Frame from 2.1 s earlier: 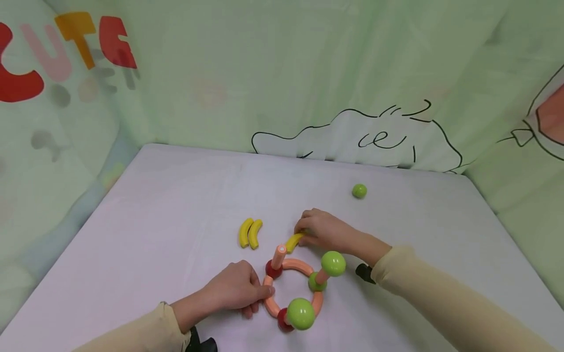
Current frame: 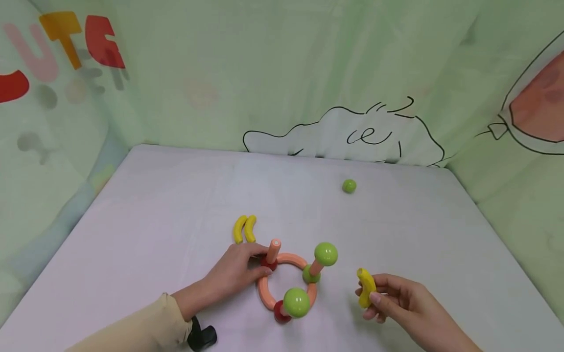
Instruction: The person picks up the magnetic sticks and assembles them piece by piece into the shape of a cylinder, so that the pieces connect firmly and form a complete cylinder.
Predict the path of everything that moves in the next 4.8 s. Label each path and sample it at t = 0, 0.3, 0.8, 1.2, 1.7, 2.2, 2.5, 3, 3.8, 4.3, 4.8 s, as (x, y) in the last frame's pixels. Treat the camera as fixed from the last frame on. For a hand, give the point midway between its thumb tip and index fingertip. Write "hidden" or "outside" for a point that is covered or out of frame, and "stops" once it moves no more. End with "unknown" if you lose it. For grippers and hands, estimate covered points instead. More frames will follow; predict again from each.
curved yellow magnetic stick: (368, 287) (356, 298) (335, 295) (330, 294) (323, 291) (324, 289) (324, 289) (324, 290) (316, 295) (294, 296) (294, 295)
left hand: (287, 265) (287, 265) (287, 264) (287, 264) (286, 263) (287, 264) (286, 264) (282, 262) (281, 276) (276, 266) (283, 295)
right hand: (377, 289) (364, 298) (343, 294) (337, 294) (333, 296) (335, 295) (333, 293) (338, 297) (329, 283) (335, 305) (328, 297)

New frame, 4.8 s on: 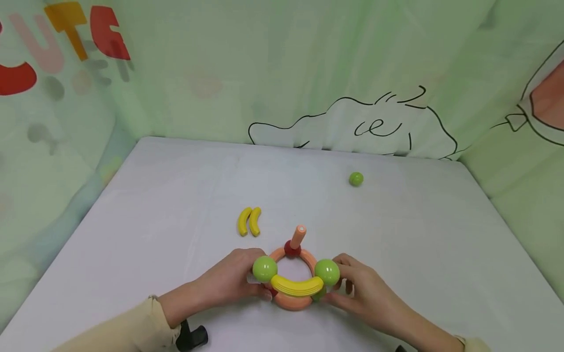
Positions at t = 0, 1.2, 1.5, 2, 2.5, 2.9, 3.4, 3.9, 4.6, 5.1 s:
left hand: (286, 286) (287, 289) (280, 287) (280, 282) (276, 285) (303, 276) (306, 278) (305, 278) (304, 282) (271, 289)
right hand: (331, 290) (330, 287) (335, 274) (332, 275) (344, 261) (337, 274) (336, 274) (336, 275) (335, 274) (339, 261)

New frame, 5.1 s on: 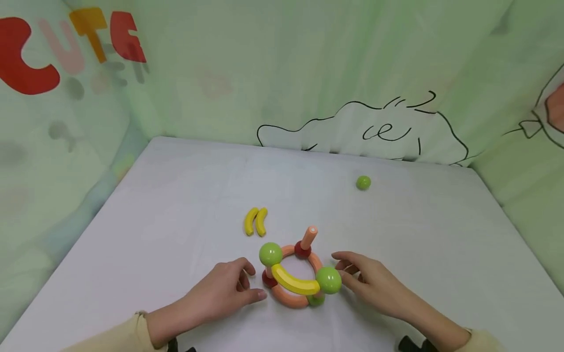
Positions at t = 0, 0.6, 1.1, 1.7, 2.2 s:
curved yellow magnetic stick: (293, 284) (293, 283) (272, 275) (262, 264) hidden
left hand: (275, 290) (284, 282) (275, 269) (269, 280) unknown
right hand: (344, 264) (330, 267) (331, 284) (329, 290) unknown

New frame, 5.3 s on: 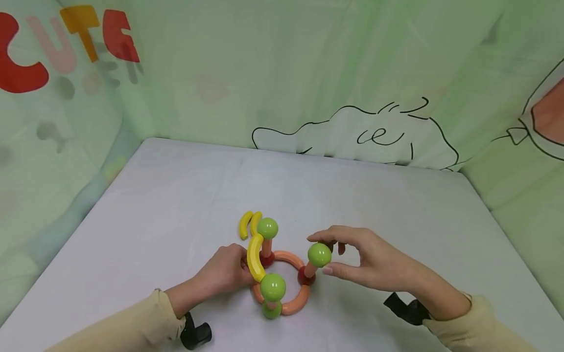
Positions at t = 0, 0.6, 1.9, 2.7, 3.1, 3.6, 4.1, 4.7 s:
curved yellow magnetic stick: (255, 221) (255, 221) (255, 221) (253, 222) (279, 233) (305, 224) (362, 259) (307, 303)
right hand: (328, 256) (329, 258) (329, 255) (274, 228) (295, 232) (321, 229) (369, 265) (313, 307)

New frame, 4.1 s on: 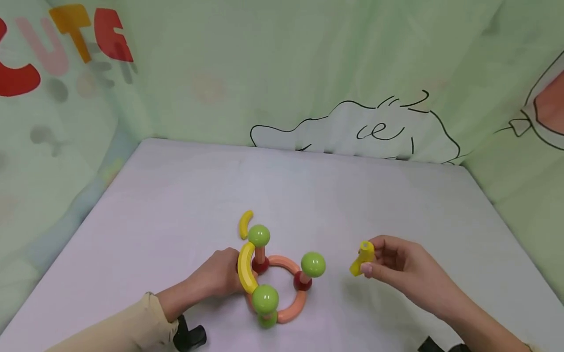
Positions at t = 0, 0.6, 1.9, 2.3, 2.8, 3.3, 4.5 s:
curved yellow magnetic stick: (364, 257) (309, 303) (302, 305) (302, 302) stops
left hand: (267, 283) (267, 283) (266, 281) (265, 282) (267, 280) (265, 282) (277, 265)
right hand: (371, 262) (316, 306) (308, 299) (308, 300) (316, 305) (320, 278) (315, 279)

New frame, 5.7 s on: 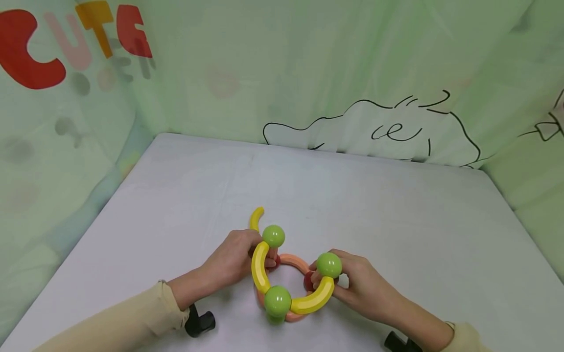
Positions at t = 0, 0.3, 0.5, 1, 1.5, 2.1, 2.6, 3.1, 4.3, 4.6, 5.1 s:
curved yellow magnetic stick: (258, 267) (258, 267) (258, 267) (259, 261) (270, 231) (271, 230) (274, 225) (279, 220) stops
green magnetic ball: (329, 265) (329, 265) (329, 266) (330, 268) (326, 280) (326, 280) (315, 285) (299, 287) (302, 291) stops
curved yellow magnetic stick: (316, 299) (315, 299) (316, 299) (313, 299) (293, 291) (293, 290) (278, 285) (265, 277) (266, 281) stops
curved yellow magnetic stick: (255, 218) (255, 218) (255, 218) (255, 218) (255, 218) (255, 218) (255, 218) (255, 218) (262, 219) (289, 224) (334, 228)
left hand: (288, 263) (285, 263) (272, 271) (273, 281) (278, 266) (279, 293) (271, 283) (267, 273) (269, 273) (273, 272) (274, 268)
right hand: (326, 285) (329, 281) (331, 281) (329, 286) (332, 299) (332, 270) (327, 277) (324, 282) (277, 218) (307, 218) (347, 235)

